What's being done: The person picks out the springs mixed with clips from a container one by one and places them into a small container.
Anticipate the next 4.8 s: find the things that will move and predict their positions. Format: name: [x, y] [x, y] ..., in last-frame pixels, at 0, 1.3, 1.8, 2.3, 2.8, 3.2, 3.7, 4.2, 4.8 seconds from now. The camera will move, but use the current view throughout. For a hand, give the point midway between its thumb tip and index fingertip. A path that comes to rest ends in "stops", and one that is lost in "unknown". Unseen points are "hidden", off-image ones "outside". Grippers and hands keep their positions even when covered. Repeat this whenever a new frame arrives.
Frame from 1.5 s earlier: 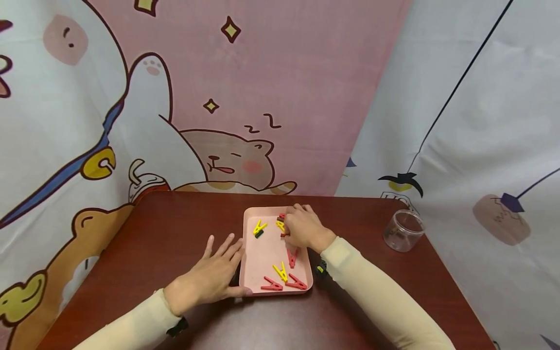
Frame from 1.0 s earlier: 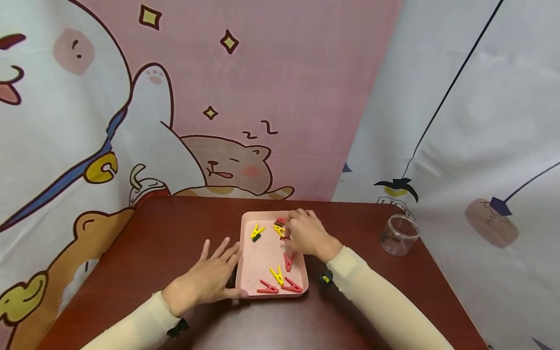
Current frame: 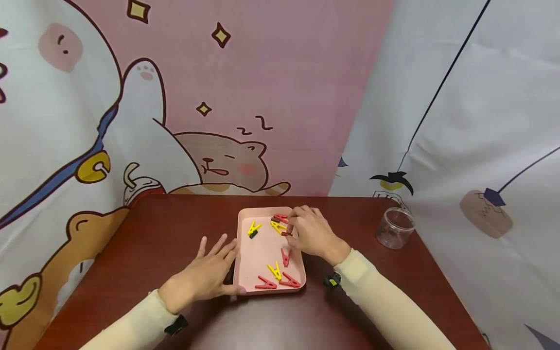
red spring: [286, 234] [319, 231] [338, 225] [351, 220] [367, 216] [380, 212] [389, 209] [394, 211] [393, 215]
right hand: [295, 239] [328, 234] [347, 228] [360, 224] [377, 220] [390, 216] [399, 215] stops

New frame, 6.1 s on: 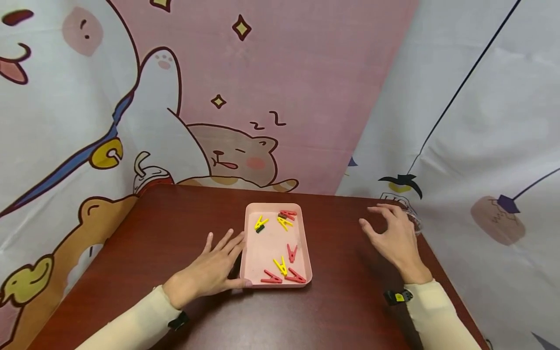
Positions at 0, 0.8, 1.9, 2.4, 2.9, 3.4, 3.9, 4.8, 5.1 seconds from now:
right hand: [372, 216] [323, 220] [291, 217] [281, 218] [272, 226] [269, 232] [267, 234] [267, 231] [267, 228]

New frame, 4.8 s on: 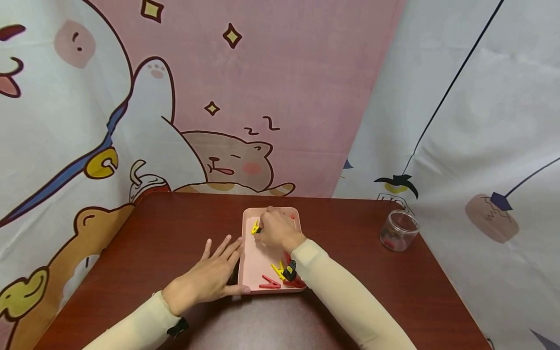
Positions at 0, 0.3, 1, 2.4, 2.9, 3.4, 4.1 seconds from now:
dark green spring: [259, 230] [259, 230] [261, 230] [277, 233] [287, 233] [304, 231] [324, 228]
right hand: [265, 236] [264, 233] [267, 233] [284, 237] [294, 237] [310, 235] [331, 232]

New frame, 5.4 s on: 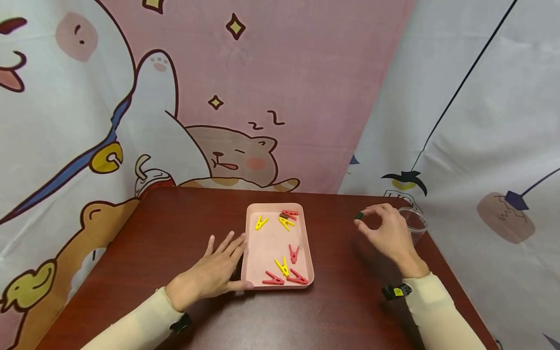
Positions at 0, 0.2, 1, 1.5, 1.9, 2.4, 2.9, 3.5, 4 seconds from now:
dark green spring: [360, 217] [366, 215] [396, 210] [405, 212] [408, 211] [409, 212] hidden hidden hidden
right hand: [367, 220] [373, 217] [403, 213] [414, 215] [416, 215] [418, 213] [418, 208] [411, 208] [399, 208]

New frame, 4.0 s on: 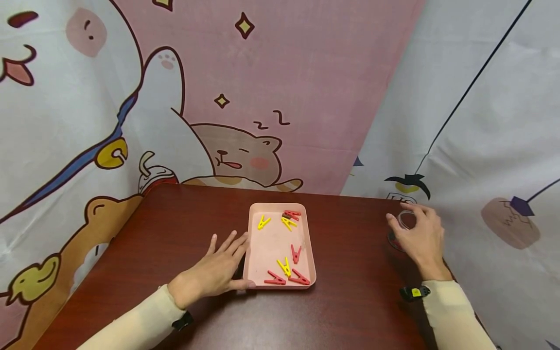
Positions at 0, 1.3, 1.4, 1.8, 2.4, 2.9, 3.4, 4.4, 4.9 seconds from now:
right hand: [403, 211] [329, 208] [325, 208] [312, 209] [301, 211] [295, 214] [294, 216] stops

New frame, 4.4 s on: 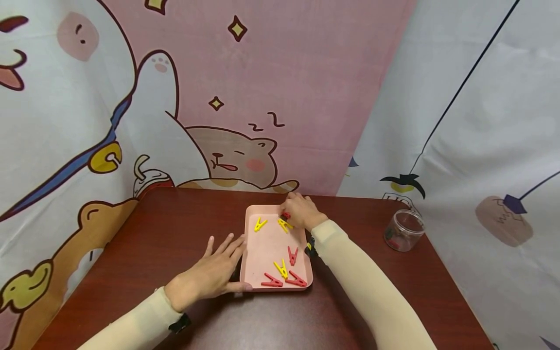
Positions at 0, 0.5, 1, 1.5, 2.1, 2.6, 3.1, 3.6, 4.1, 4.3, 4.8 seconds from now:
brown spring: [283, 217] [283, 217] [282, 218] [281, 219] [284, 221] [291, 223] [300, 222] [313, 221] [327, 217] [334, 217] [350, 214]
right hand: [290, 220] [290, 221] [287, 220] [287, 221] [290, 225] [296, 225] [306, 225] [319, 223] [334, 219] [341, 218] [357, 216]

